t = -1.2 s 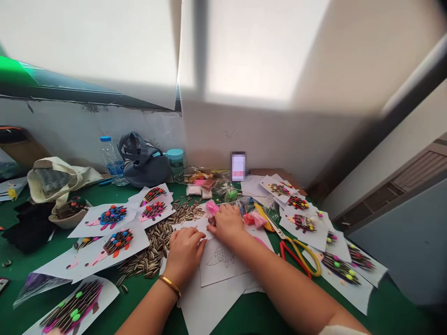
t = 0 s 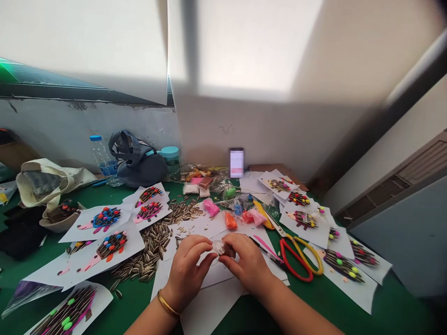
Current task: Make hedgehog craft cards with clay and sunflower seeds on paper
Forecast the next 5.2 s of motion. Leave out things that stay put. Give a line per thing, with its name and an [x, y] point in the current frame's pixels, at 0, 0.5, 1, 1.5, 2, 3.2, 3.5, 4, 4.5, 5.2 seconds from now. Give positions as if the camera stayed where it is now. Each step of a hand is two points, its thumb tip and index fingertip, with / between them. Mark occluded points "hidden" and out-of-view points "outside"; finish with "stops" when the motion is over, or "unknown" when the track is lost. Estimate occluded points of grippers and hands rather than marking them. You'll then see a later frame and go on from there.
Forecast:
brown clay in clear plastic bag: [223, 248] [219, 248] [222, 250] [225, 251] [220, 259] [218, 263] [218, 261] [218, 258] [218, 259] [221, 263]
left hand: [211, 253]/[213, 250] [211, 251]/[210, 244] [214, 253]/[216, 254] [208, 251]/[212, 251] [208, 250]/[205, 261] [211, 258]/[205, 271] [218, 263]/[211, 275] [203, 251]/[204, 261] [212, 262]/[217, 266] [218, 265]/[222, 272]
right hand: [219, 257]/[223, 252] [221, 256]/[221, 252] [216, 263]/[219, 254] [220, 258]/[220, 250] [219, 267]/[220, 266] [211, 272]/[217, 277] [209, 273]/[213, 279] [216, 263]/[215, 266] [219, 259]/[211, 262] [214, 269]/[218, 282]

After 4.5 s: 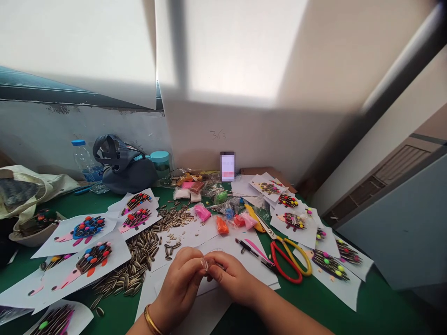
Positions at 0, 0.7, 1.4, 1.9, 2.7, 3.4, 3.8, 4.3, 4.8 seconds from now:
brown clay in clear plastic bag: [207, 267] [211, 271] [205, 268] [209, 266] [211, 258] [210, 258] [210, 259] [212, 261] [213, 257]
left hand: [202, 270]/[207, 275] [208, 274]/[212, 281] [209, 277]/[208, 270] [193, 258]/[200, 258] [200, 254]/[201, 254] [197, 253]/[199, 246] [205, 260]/[208, 248] [202, 254]/[199, 263] [207, 260]/[206, 258]
right hand: [208, 267]/[201, 271] [204, 279]/[208, 291] [206, 268]/[207, 278] [205, 286]/[201, 260] [210, 263]/[207, 266] [209, 262]/[207, 265] [213, 256]/[211, 261] [220, 247]/[209, 261] [208, 262]/[209, 253]

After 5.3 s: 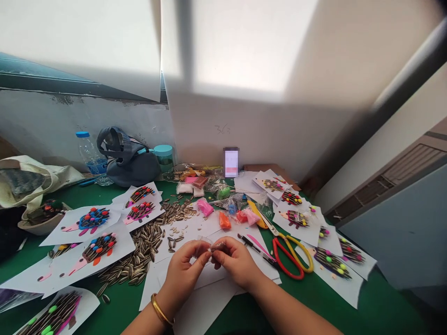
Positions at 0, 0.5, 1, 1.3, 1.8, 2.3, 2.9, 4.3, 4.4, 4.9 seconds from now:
brown clay in clear plastic bag: [214, 250] [216, 248] [217, 246] [214, 250] [215, 250] [221, 242] [219, 244] stops
left hand: [209, 252]/[210, 250] [205, 249]/[211, 245] [207, 247]/[209, 238] [207, 247]/[204, 252] [208, 247]/[208, 256] [205, 244]/[212, 241] [207, 247]/[211, 245] [209, 250]/[214, 244] [211, 252]/[214, 246] [207, 247]/[214, 244]
right hand: [211, 253]/[213, 250] [211, 255]/[211, 249] [212, 256]/[212, 248] [216, 252]/[209, 238] [212, 261]/[210, 245] [217, 251]/[217, 229] [220, 246]/[219, 225] [218, 252]/[219, 238] [217, 255]/[215, 241] [220, 250]/[220, 236]

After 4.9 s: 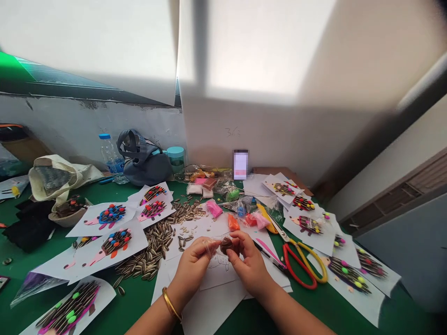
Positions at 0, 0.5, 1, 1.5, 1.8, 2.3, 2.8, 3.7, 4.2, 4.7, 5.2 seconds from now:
brown clay in clear plastic bag: [227, 245] [226, 243] [222, 247] [221, 248] [222, 248] [220, 251] [224, 244] [217, 252] [221, 253] [226, 250] [227, 255]
left hand: [218, 247]/[224, 245] [217, 252]/[221, 247] [214, 248]/[218, 240] [220, 249]/[227, 240] [217, 249]/[223, 238] [220, 250]/[226, 244] [220, 250]/[225, 244] [221, 251]/[224, 252] [224, 253]/[225, 254] [222, 253]/[224, 249] [227, 260]/[233, 256]
right hand: [230, 251]/[230, 237] [230, 249]/[229, 237] [229, 251]/[222, 246] [224, 257]/[221, 242] [223, 258]/[223, 241] [225, 255]/[226, 251] [228, 252]/[227, 235] [226, 253]/[224, 250] [228, 247]/[227, 244] [237, 236]/[236, 243] [233, 241]/[235, 248]

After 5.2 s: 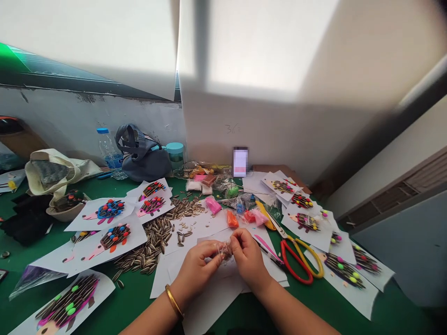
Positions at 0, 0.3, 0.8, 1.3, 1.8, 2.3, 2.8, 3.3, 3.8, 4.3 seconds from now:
brown clay in clear plastic bag: [225, 250] [224, 245] [220, 248] [217, 249] [219, 237] [214, 225] stops
light pink clay in clear plastic bag: [259, 217] [259, 217] [259, 217] [259, 217] [259, 217] [262, 214] [224, 243] [227, 246] stops
left hand: [226, 255]/[231, 252] [220, 245]/[225, 246] [225, 252]/[226, 251] [222, 250]/[222, 249] [212, 238]/[211, 236] [203, 230]/[203, 222] [218, 246]/[218, 239] [215, 244]/[214, 239] [220, 255]/[225, 247] [221, 250]/[222, 243]
right hand: [232, 237]/[233, 244] [239, 230]/[237, 238] [227, 243]/[230, 244] [221, 250]/[227, 251] [234, 234]/[234, 236] [263, 218]/[263, 211] [220, 259]/[218, 235] [225, 251]/[223, 247] [224, 250]/[229, 259] [219, 255]/[221, 241]

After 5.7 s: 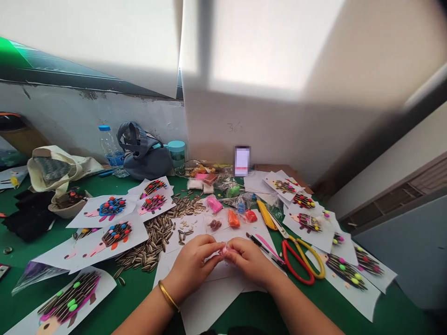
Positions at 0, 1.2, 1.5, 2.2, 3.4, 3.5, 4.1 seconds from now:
light pink clay in clear plastic bag: [225, 251] [225, 247] [228, 247] [229, 252] [261, 218] [259, 220] [263, 223]
small piece of light pink clay: hidden hidden hidden hidden [214, 238] [214, 239] [221, 246]
left hand: [223, 254]/[227, 250] [221, 250]/[224, 243] [220, 248]/[221, 248] [217, 247]/[218, 249] [216, 241]/[213, 240] [217, 243]/[213, 245] [223, 245]/[224, 258]
right hand: [225, 251]/[229, 261] [224, 251]/[227, 249] [225, 249]/[228, 250] [228, 242]/[235, 257] [261, 220]/[260, 212] [256, 221]/[255, 210] [227, 247]/[222, 245]

